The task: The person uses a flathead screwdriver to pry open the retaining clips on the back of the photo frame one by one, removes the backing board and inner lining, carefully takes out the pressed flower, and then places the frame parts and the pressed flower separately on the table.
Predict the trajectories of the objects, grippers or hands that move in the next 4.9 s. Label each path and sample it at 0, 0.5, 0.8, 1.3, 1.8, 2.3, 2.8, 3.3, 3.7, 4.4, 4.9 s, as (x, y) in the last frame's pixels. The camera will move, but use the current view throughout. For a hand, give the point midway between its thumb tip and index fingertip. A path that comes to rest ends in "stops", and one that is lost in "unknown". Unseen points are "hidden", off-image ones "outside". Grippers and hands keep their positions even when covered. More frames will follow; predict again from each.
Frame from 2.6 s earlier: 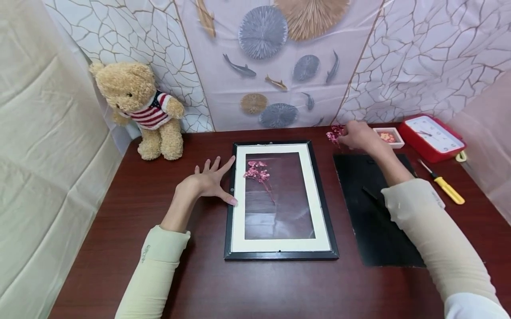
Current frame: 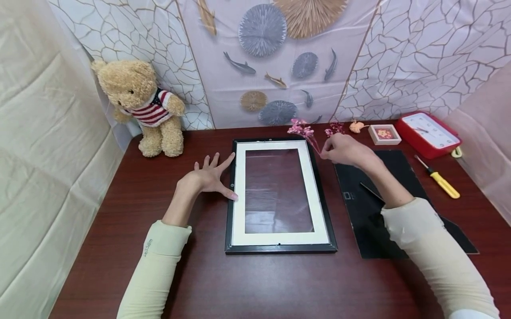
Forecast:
light pink pressed flower sprig: (303, 132) (317, 129) stops
right hand: (327, 158) (338, 152) (335, 155) (320, 174) (316, 181) (315, 177) (314, 178) (314, 178) (312, 178) (314, 173) (316, 176)

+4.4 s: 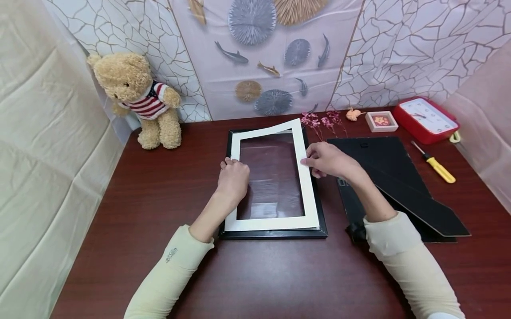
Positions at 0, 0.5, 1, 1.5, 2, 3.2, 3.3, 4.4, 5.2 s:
white mat board: (271, 176) (270, 176) (272, 174) (276, 170) (296, 166) (371, 178) (370, 178) (371, 187) (370, 185)
left hand: (244, 169) (242, 163) (240, 154) (242, 145) (262, 146) (332, 156) (333, 157) (314, 147) (232, 158)
right hand: (308, 162) (310, 164) (308, 161) (311, 150) (334, 150) (417, 161) (417, 162) (389, 159) (308, 166)

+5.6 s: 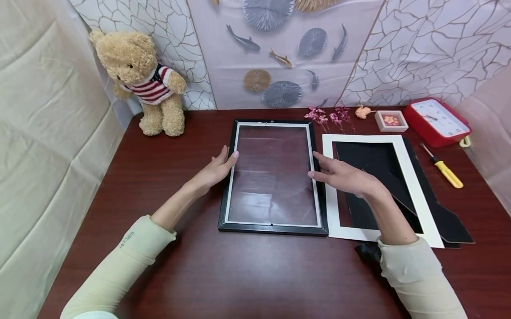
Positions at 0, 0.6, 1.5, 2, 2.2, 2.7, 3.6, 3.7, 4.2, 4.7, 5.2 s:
clear plastic sheet: (273, 173) (273, 173) (273, 172) (273, 172) (272, 172) (273, 171) (276, 169) (276, 169) (274, 167) (278, 162) (261, 164)
left hand: (237, 149) (227, 153) (235, 153) (240, 158) (240, 157) (245, 159) (244, 151) (244, 151) (241, 149) (237, 137) (214, 136)

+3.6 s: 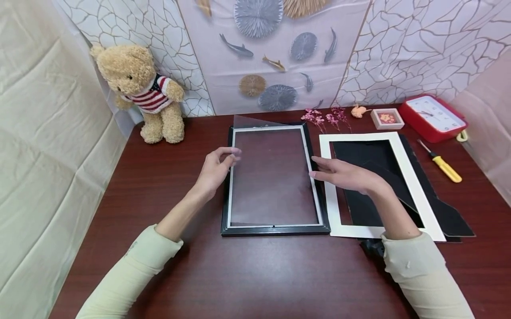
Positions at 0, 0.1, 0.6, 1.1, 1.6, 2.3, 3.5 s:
clear plastic sheet: (274, 170) (274, 170) (272, 169) (275, 163) (258, 166) (213, 170) (156, 193)
left hand: (241, 154) (241, 154) (238, 152) (234, 141) (211, 140) (171, 146) unknown
right hand: (315, 165) (315, 166) (313, 162) (312, 153) (298, 155) (255, 155) (196, 179)

